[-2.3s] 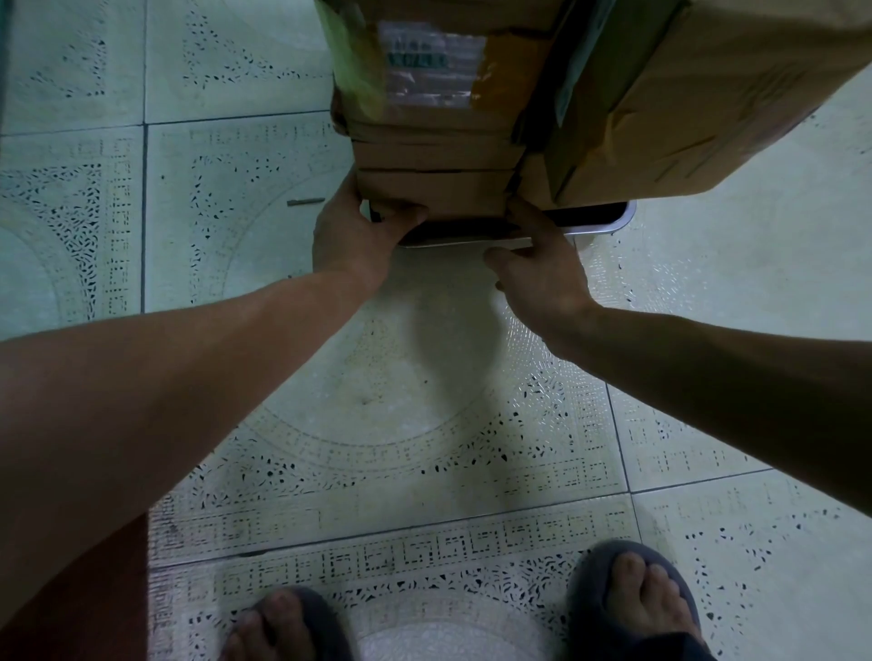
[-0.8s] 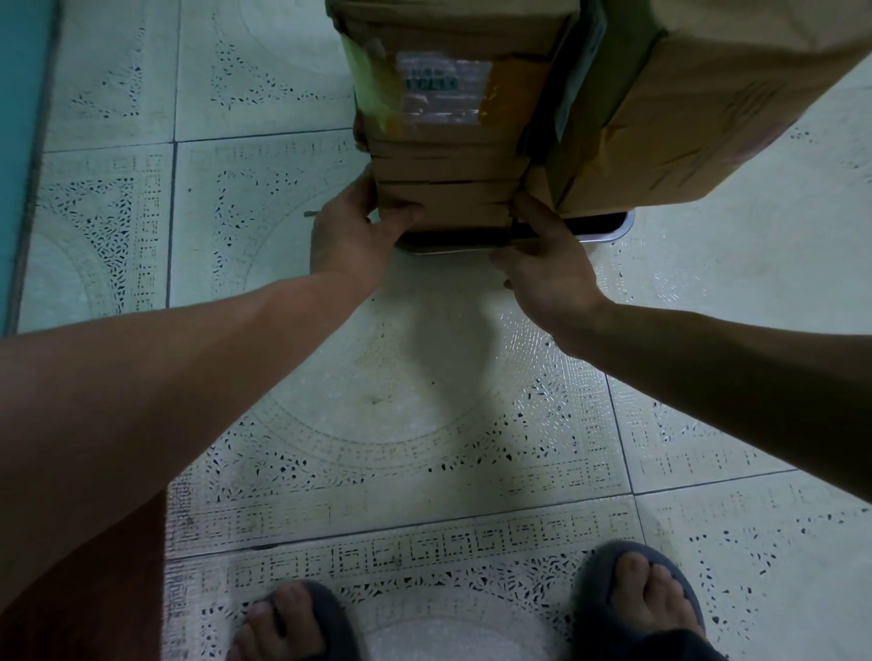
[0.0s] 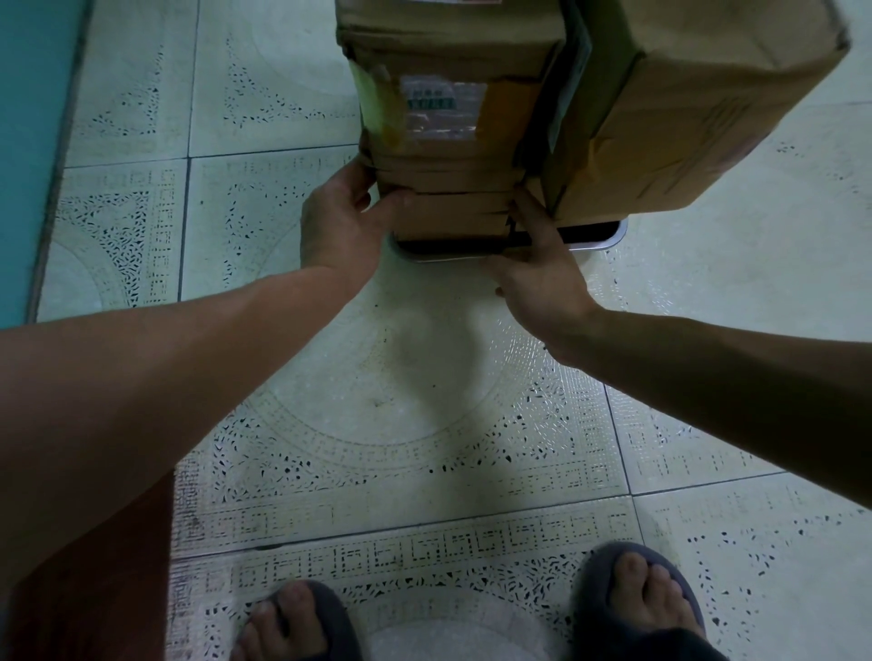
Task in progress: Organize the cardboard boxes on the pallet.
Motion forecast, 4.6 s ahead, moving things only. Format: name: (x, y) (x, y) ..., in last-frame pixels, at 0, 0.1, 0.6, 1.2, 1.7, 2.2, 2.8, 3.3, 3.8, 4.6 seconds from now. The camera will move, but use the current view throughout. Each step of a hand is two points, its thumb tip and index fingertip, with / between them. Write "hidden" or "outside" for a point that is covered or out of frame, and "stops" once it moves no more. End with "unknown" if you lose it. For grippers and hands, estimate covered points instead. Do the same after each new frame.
left hand: (411, 194)/(394, 166) (415, 195)/(393, 163) (407, 202)/(394, 167) (428, 163)/(374, 101) (423, 153)/(348, 87) (423, 59)/outside (424, 59)/outside outside outside outside
right hand: (486, 255)/(512, 180) (485, 257)/(513, 179) (482, 256)/(512, 177) (471, 238)/(519, 140) (468, 226)/(516, 115) (499, 154)/(552, 16) (490, 161)/(549, 25) (486, 192)/(520, 72) (496, 198)/(526, 84) (497, 196)/(531, 83)

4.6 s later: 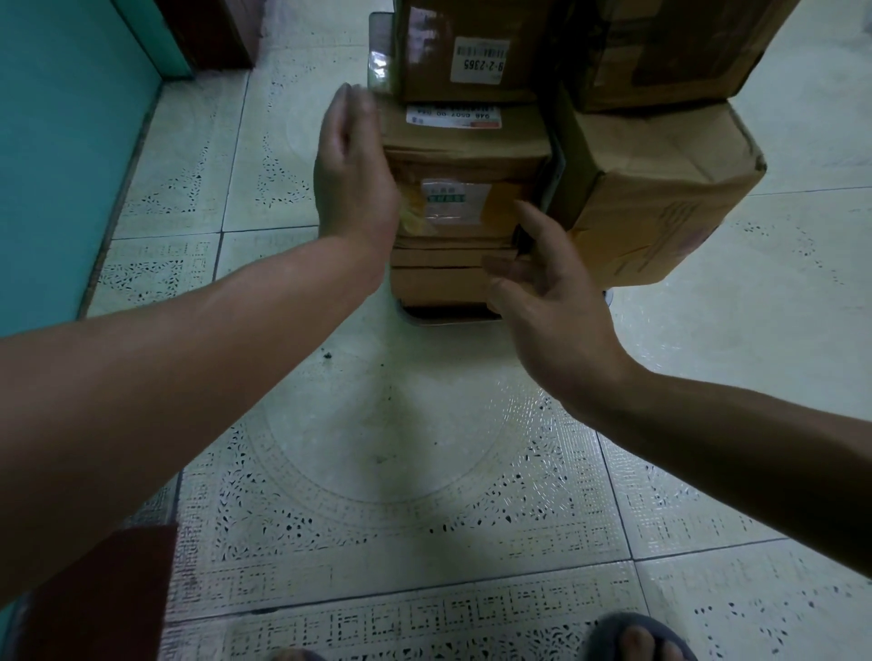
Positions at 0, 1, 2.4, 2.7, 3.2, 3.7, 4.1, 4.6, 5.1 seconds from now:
cardboard box with white and blue label: (474, 45) (474, 45) (474, 45) (474, 45) (474, 45) (474, 45) (452, 25) outside outside
cardboard box with bottle print: (674, 49) (674, 49) (674, 49) (674, 49) (620, 23) outside outside outside outside

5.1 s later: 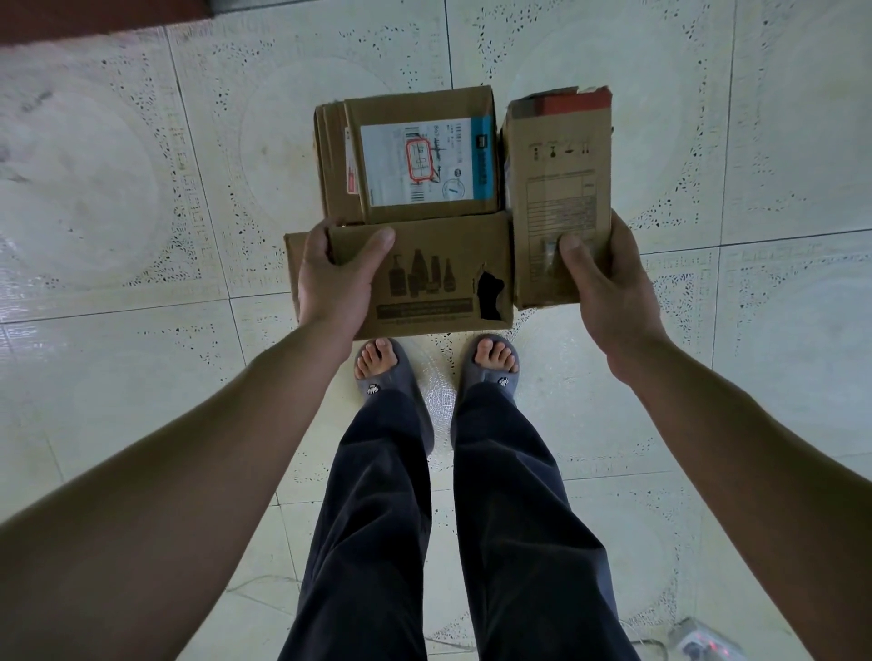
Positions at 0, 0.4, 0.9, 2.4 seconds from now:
cardboard box with white and blue label: (422, 155) (426, 130) (429, 167) (425, 160)
left hand: (388, 223)/(350, 213) (449, 151)/(418, 42) (444, 153)/(415, 75) (458, 246)/(371, 149)

